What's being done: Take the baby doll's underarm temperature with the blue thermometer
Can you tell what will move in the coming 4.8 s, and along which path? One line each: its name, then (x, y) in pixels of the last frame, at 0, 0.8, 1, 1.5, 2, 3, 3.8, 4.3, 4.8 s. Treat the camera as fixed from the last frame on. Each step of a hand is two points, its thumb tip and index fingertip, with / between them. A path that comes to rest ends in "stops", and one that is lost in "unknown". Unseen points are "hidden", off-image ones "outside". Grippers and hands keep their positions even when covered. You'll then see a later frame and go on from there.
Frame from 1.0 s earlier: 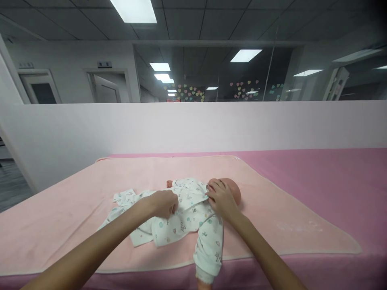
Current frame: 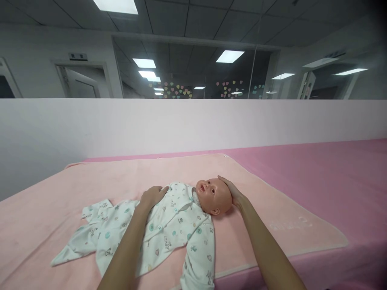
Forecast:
left hand: (169, 187)/(165, 195) (169, 188)/(165, 193) (169, 188)/(164, 188) (169, 189)/(166, 186) (169, 189)/(166, 186) (177, 181)/(179, 176) unknown
right hand: (217, 176)/(207, 184) (219, 176)/(212, 182) (219, 178)/(213, 182) (218, 177)/(211, 181) (223, 172)/(217, 174) (217, 176)/(212, 179) (185, 186)/(182, 183) (186, 185)/(183, 185) (210, 173)/(204, 175)

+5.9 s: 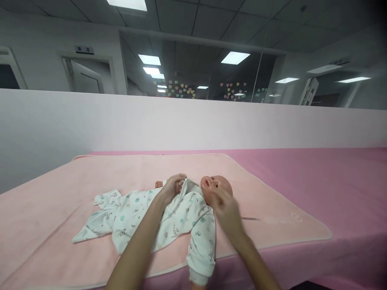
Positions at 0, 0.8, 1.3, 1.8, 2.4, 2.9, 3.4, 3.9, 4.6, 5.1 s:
left hand: (186, 179)/(186, 179) (196, 188)/(197, 187) (195, 189)/(196, 187) (193, 187)/(195, 187) (189, 191)/(193, 183) (188, 190)/(190, 184) (190, 189)/(191, 186) (190, 189)/(193, 181) (179, 204)/(181, 193) (176, 195)/(178, 192)
right hand: (216, 195)/(211, 192) (199, 192)/(197, 185) (197, 192)/(195, 189) (195, 191)/(193, 188) (194, 193)/(194, 189) (195, 193)/(193, 190) (195, 194)/(190, 190) (192, 192)/(189, 188) (197, 190)/(193, 188) (183, 200)/(178, 198)

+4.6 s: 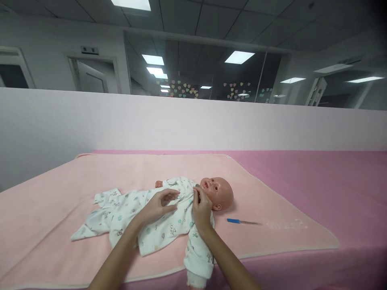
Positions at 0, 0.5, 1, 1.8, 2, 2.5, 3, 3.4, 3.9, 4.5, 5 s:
left hand: (177, 206)/(180, 194) (175, 196)/(177, 193) (177, 197)/(179, 196) (177, 200)/(177, 199) (177, 200)/(177, 197) (177, 200)/(178, 200) (177, 204)/(179, 202) (160, 210)/(171, 202) (151, 208)/(160, 206) (159, 213)/(165, 207) (161, 215)/(163, 210)
right hand: (196, 192)/(192, 189) (182, 202)/(176, 199) (182, 198)/(178, 200) (183, 199)/(178, 200) (184, 199)/(178, 200) (183, 199)/(177, 200) (184, 199)/(179, 200) (186, 198)/(180, 199) (166, 211)/(161, 209) (168, 207)/(166, 209) (168, 208)/(166, 209)

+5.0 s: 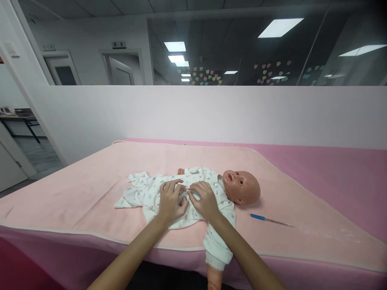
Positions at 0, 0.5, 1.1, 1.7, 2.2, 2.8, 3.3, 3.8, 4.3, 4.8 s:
blue-tipped thermometer: (271, 220) (271, 220) (271, 220) (271, 220) (271, 220) (271, 220) (271, 220) (271, 220) (269, 219) (278, 216)
left hand: (183, 197)/(185, 193) (184, 197)/(187, 193) (185, 195)/(186, 194) (182, 196)/(185, 194) (181, 196)/(182, 198) (175, 194)/(174, 202) (182, 192)/(185, 191) (188, 197)/(186, 199) (178, 187)/(178, 188) (177, 187)/(177, 185)
right hand: (190, 192)/(188, 193) (191, 192)/(189, 194) (191, 192)/(189, 194) (191, 192)/(189, 194) (192, 191)/(192, 194) (195, 190)/(195, 193) (195, 190)/(193, 192) (207, 185)/(203, 184) (289, 227)/(284, 222) (289, 204)/(288, 206)

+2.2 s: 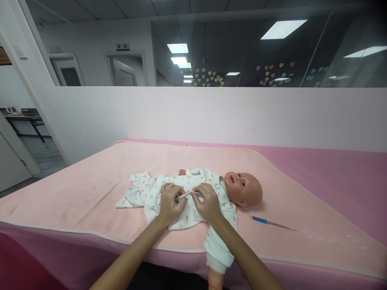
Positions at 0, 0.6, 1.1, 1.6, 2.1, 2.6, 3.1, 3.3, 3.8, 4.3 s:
blue-tipped thermometer: (273, 223) (273, 223) (273, 223) (273, 223) (272, 223) (282, 220) (279, 226) (277, 221) (262, 189) (248, 204)
left hand: (183, 197)/(184, 199) (177, 194)/(175, 203) (184, 193)/(186, 192) (189, 198)/(187, 200) (179, 188)/(179, 189) stops
right hand: (194, 192)/(193, 195) (197, 191)/(196, 194) (197, 191)/(195, 193) (208, 186)/(204, 186) (293, 230)/(288, 226) (292, 207)/(292, 209) (272, 218)/(274, 229) (266, 206)/(277, 221) (254, 175)/(258, 194) (234, 166)/(237, 184)

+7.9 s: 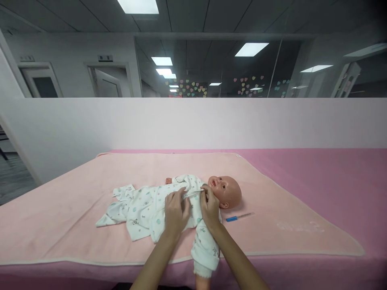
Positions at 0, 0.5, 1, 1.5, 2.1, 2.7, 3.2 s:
left hand: (188, 200)/(189, 192) (184, 203)/(188, 201) (184, 200)/(187, 200) (183, 200)/(187, 201) (172, 206)/(172, 203) (169, 203)/(172, 202) (175, 206)/(175, 205)
right hand: (204, 192)/(200, 190) (205, 192)/(201, 189) (190, 201)/(186, 199) (189, 200)/(187, 202) stops

